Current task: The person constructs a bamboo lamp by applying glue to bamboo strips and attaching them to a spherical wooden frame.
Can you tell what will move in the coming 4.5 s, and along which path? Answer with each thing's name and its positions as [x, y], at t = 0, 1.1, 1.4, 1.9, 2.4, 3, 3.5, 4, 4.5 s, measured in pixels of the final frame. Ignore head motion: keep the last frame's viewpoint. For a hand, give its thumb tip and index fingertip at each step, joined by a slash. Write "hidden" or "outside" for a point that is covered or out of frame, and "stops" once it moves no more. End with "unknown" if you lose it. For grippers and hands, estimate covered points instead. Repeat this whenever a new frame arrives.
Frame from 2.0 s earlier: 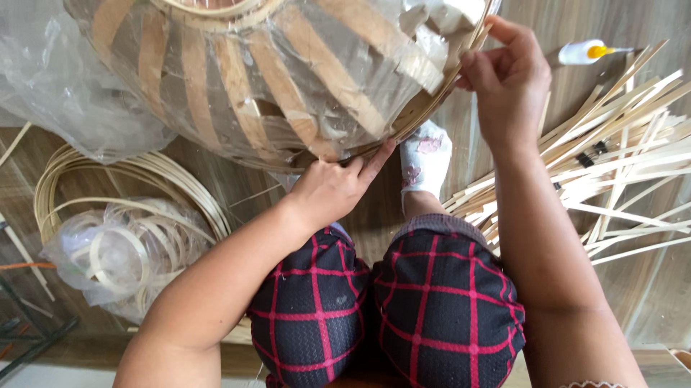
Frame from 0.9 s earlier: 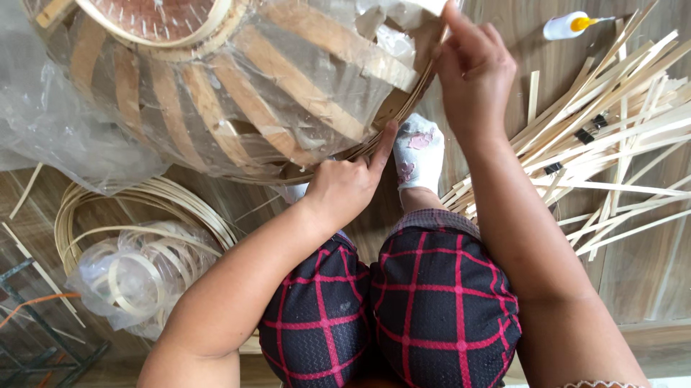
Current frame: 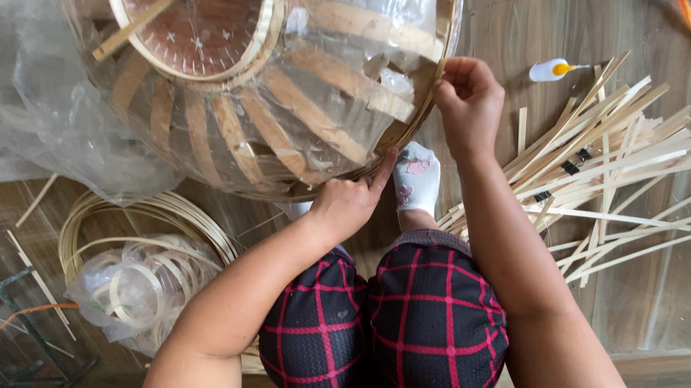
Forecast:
round plastic-covered wooden lamp frame: [254, 70] [271, 56] [263, 47] [254, 57] [254, 73] [262, 81] [259, 86] [260, 83] [254, 83]
thin bamboo strip: [416, 122] [410, 129] [402, 137] [396, 137] [394, 140] [401, 138] [395, 135] stops
left hand: [367, 194]/[386, 150] [369, 198]/[385, 158] [358, 196]/[384, 155] [362, 189]/[380, 154] [362, 189]/[382, 153] [368, 182]/[387, 146] stops
right hand: [438, 83]/[443, 68] [430, 90]/[434, 80] [424, 101]/[428, 91] [409, 130]/[412, 114] [404, 128]/[413, 122] [412, 123]/[420, 118] [408, 120]/[414, 117] [404, 119]/[418, 117] [410, 120]/[414, 119]

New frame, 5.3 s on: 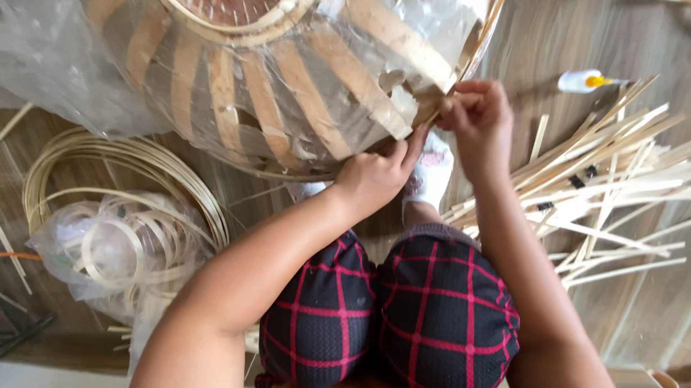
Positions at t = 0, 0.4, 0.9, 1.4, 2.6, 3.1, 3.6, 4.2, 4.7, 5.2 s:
round plastic-covered wooden lamp frame: [281, 56] [289, 76] [289, 73] [285, 81] [282, 104] [296, 109] [274, 114] [281, 107] [261, 72] [267, 54]
thin bamboo strip: [432, 116] [359, 191] [320, 177] [294, 175] [316, 178] [321, 173] [342, 168] [354, 165] [394, 136] [401, 128]
left hand: [399, 165]/[420, 126] [291, 202]/[301, 189] [262, 170]/[259, 154] [271, 167]/[264, 149] [285, 198]/[297, 180] [298, 205]/[301, 178] [316, 228]/[318, 180] [311, 195]/[333, 170] [363, 172]/[381, 139] [371, 169]/[390, 138]
right hand: [447, 100]/[458, 94] [417, 173]/[417, 152] [396, 174]/[372, 172] [347, 181]/[315, 171] [367, 168]/[347, 167] [363, 171]/[348, 165] [393, 145]/[381, 146] [388, 152]/[377, 145] [415, 127]/[419, 121] [416, 122]/[418, 117]

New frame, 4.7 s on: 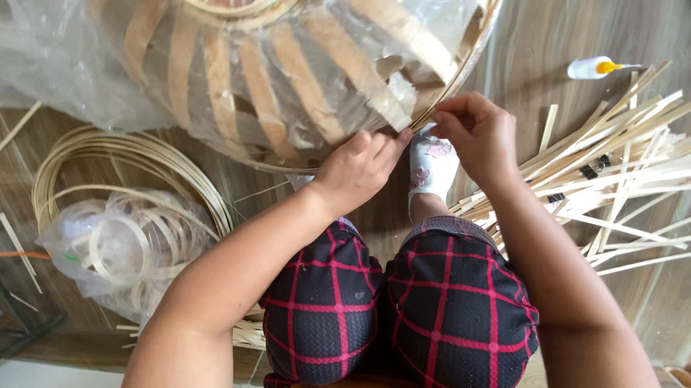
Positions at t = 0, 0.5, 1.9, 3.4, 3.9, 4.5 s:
round plastic-covered wooden lamp frame: [292, 54] [295, 38] [291, 45] [316, 70] [315, 80] [316, 80]
thin bamboo strip: [419, 122] [425, 115] [424, 111] [401, 139] stops
left hand: [387, 158]/[407, 124] [395, 156]/[414, 124] [402, 149]/[420, 116] [368, 174]/[384, 145] [365, 176]/[390, 144] [365, 170]/[390, 138]
right hand: [440, 114]/[443, 108] [440, 109]/[441, 104] [438, 103]/[444, 104] [420, 122]/[430, 112] [419, 132]/[429, 124] [417, 145]/[419, 135]

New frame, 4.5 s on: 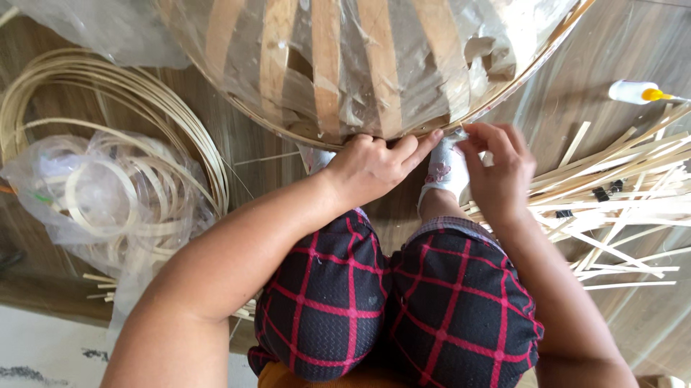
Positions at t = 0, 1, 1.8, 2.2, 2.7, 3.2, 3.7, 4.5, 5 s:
round plastic-covered wooden lamp frame: [367, 45] [368, 19] [373, 25] [374, 40] [376, 57] [375, 56] [377, 58] [368, 70] [379, 71]
thin bamboo strip: [445, 129] [462, 123] [453, 130] [438, 125] [425, 130] [432, 131] [435, 130] [397, 152] [388, 156]
left hand: [403, 156]/[440, 126] [403, 156]/[452, 129] [408, 154]/[446, 124] [406, 156]/[438, 125] [405, 156]/[430, 125] [403, 154]/[428, 125] [404, 157]/[428, 126] [361, 177]/[385, 158] [352, 173]/[377, 153]
right hand: [465, 137]/[471, 127] [479, 128]/[484, 120] [466, 136]/[471, 128] [461, 132]/[457, 126] [450, 130]/[439, 126] [456, 127]/[461, 124] [456, 122]/[455, 124] [429, 168]/[414, 152] [423, 168]/[395, 154]

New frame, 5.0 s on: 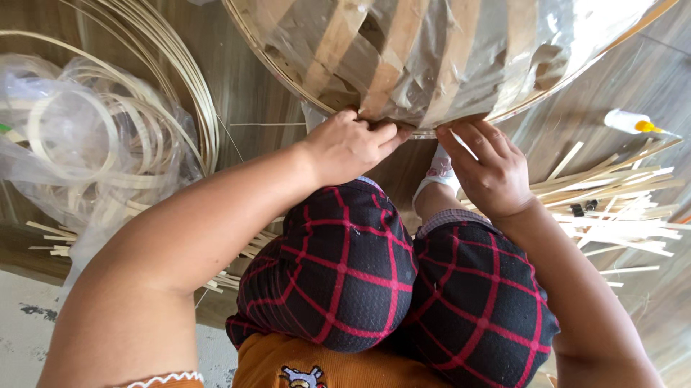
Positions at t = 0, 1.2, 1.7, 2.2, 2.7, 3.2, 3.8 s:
round plastic-covered wooden lamp frame: [437, 45] [449, 20] outside outside outside outside outside
thin bamboo strip: [423, 133] [394, 135] hidden hidden hidden hidden hidden
left hand: [379, 144]/[407, 130] [345, 150]/[365, 127] [279, 72]/[286, 60] [353, 117]/[365, 113] [249, 26]/[271, 18] [357, 95]/[365, 85] [348, 77]/[345, 52]
right hand: [456, 149]/[438, 129] [453, 161]/[425, 139] [505, 141]/[501, 122] [638, 57]/[620, 48] [511, 110]/[548, 74] outside outside

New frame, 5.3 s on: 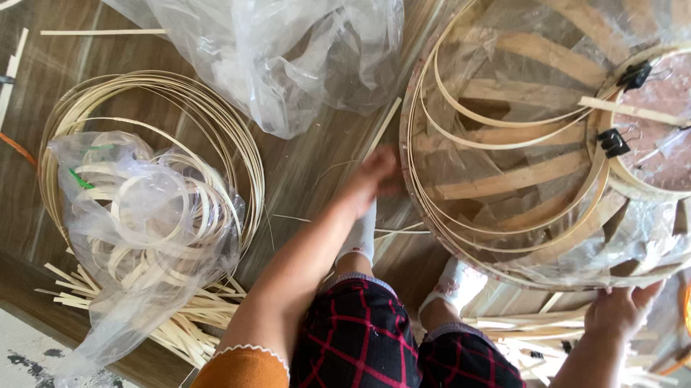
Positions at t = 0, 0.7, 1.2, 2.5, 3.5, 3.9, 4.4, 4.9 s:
round plastic-covered wooden lamp frame: [578, 129] [554, 158] [512, 158] [491, 96] [598, 145] stops
small bunch of flat bamboo strips: hidden hidden hidden [581, 341] outside [553, 302] [543, 274] [619, 291]
left hand: [390, 158]/[395, 151] [390, 154]/[397, 152] [389, 154]/[401, 148] [368, 185]/[371, 167] [443, 238]/[451, 212] [564, 281]/[573, 274] [568, 255]/[566, 234] [574, 215]/[571, 204]
right hand: [628, 270]/[662, 263] [632, 272]/[662, 267] [558, 304]/[557, 294] [570, 329]/[562, 340] outside [546, 333]/[536, 321] [541, 302]/[530, 295] [652, 360]/[662, 341]

